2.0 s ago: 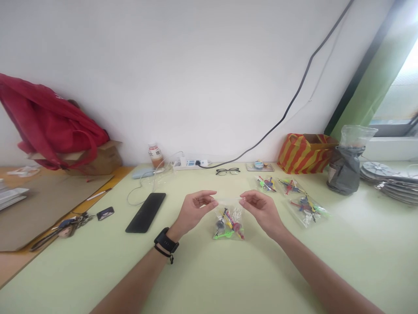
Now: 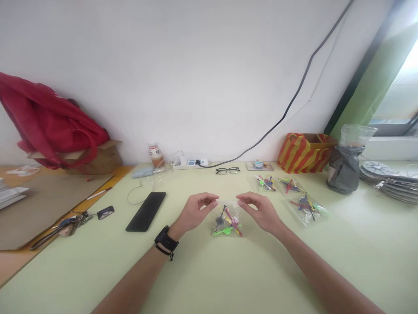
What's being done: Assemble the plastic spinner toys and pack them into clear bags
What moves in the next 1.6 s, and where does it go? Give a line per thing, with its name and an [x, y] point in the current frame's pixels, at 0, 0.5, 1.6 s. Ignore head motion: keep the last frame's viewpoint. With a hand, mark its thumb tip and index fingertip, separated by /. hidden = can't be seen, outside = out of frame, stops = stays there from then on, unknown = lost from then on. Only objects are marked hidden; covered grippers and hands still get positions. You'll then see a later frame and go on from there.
clear plastic bag of spinner toys: [227, 220] [226, 220] [228, 233]
green spinner toy: [225, 231] [224, 229] [226, 244]
red spinner toy: [234, 223] [233, 222] [237, 236]
left hand: [219, 204]/[220, 200] [217, 206]/[218, 205] [227, 215]/[228, 218]
right hand: [239, 203]/[236, 201] [240, 205]/[237, 207] [236, 215]/[237, 221]

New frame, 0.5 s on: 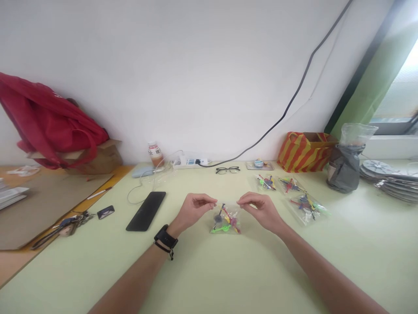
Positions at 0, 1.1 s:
clear plastic bag of spinner toys: [226, 219] [228, 232]
green spinner toy: [224, 229] [226, 243]
red spinner toy: [233, 222] [238, 235]
left hand: [217, 205]/[218, 204] [227, 214]/[228, 217]
right hand: [241, 204]/[237, 206] [236, 214]/[238, 220]

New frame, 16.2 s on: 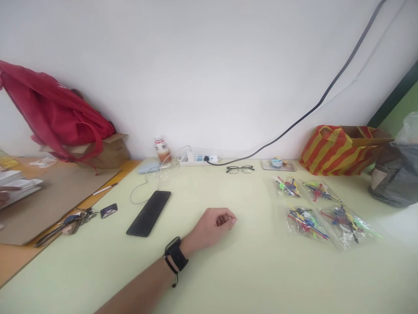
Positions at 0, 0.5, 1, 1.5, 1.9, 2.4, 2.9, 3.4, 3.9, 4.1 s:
clear plastic bag of spinner toys: [304, 223] [304, 223] [304, 223] [234, 232] [230, 229] [233, 186] [229, 189] [227, 187] [229, 182] [228, 183]
green spinner toy: hidden hidden hidden hidden [234, 211] [237, 176] [233, 183] [230, 179] [233, 173] [230, 182]
red spinner toy: hidden hidden hidden hidden [236, 224] [224, 227] stops
left hand: [236, 221]/[236, 227] [236, 222]/[236, 227] [235, 220]/[236, 224] [241, 230]/[236, 207] [235, 219]/[229, 193] [224, 208]/[226, 201] [215, 202]/[217, 202] [211, 199]/[217, 199] [212, 201]/[215, 194] [212, 200]/[214, 193]

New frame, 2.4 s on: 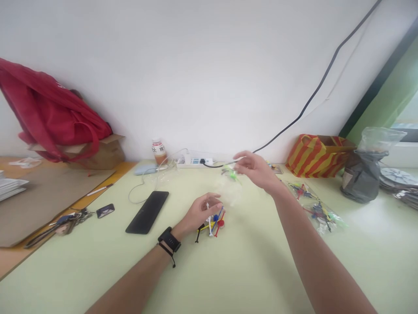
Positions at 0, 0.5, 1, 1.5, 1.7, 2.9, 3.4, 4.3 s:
clear plastic bag of spinner toys: [229, 185] [225, 187] [223, 185] [226, 180] [224, 182] [264, 167] stops
green spinner toy: [233, 175] [229, 181] [226, 178] [229, 173] [226, 181] [222, 189] stops
white spinner toy: [210, 222] [210, 222] [210, 222] [210, 222] [210, 222] [201, 199] [205, 188] [206, 195]
left hand: [221, 205]/[222, 199] [212, 200]/[213, 201] [208, 198]/[213, 198] [208, 199]/[211, 194] [208, 199]/[210, 193] [204, 189]/[202, 187] [206, 188]/[203, 185] [207, 196]/[206, 198]
right hand: [236, 167]/[237, 163] [231, 174]/[233, 171] [230, 170]/[230, 167] [231, 169]/[232, 170] [232, 171]/[229, 172] [225, 185]/[222, 183] [206, 187]/[206, 188] [223, 195]/[222, 192]

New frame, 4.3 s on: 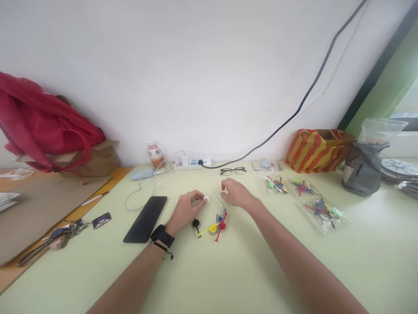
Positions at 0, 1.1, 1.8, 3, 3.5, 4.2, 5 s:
green spinner toy: [225, 191] [211, 199] [213, 200] stops
black spinner toy: [196, 223] [196, 223] [196, 223] [209, 191] [207, 206] [205, 208] [204, 209]
blue spinner toy: [220, 219] [220, 219] [220, 219] [220, 219] [220, 219] [220, 219] [210, 193]
left hand: [207, 199]/[206, 201] [212, 202]/[213, 203] [210, 204]/[212, 202] [210, 197]/[210, 186] [212, 210]/[208, 211] [208, 208]/[208, 205] [210, 198]/[207, 192]
right hand: [223, 197]/[223, 193] [214, 200]/[212, 199] [216, 199]/[214, 194] [213, 193]/[210, 192] [222, 193]/[219, 192] [224, 204]/[220, 202] [210, 192]/[209, 192]

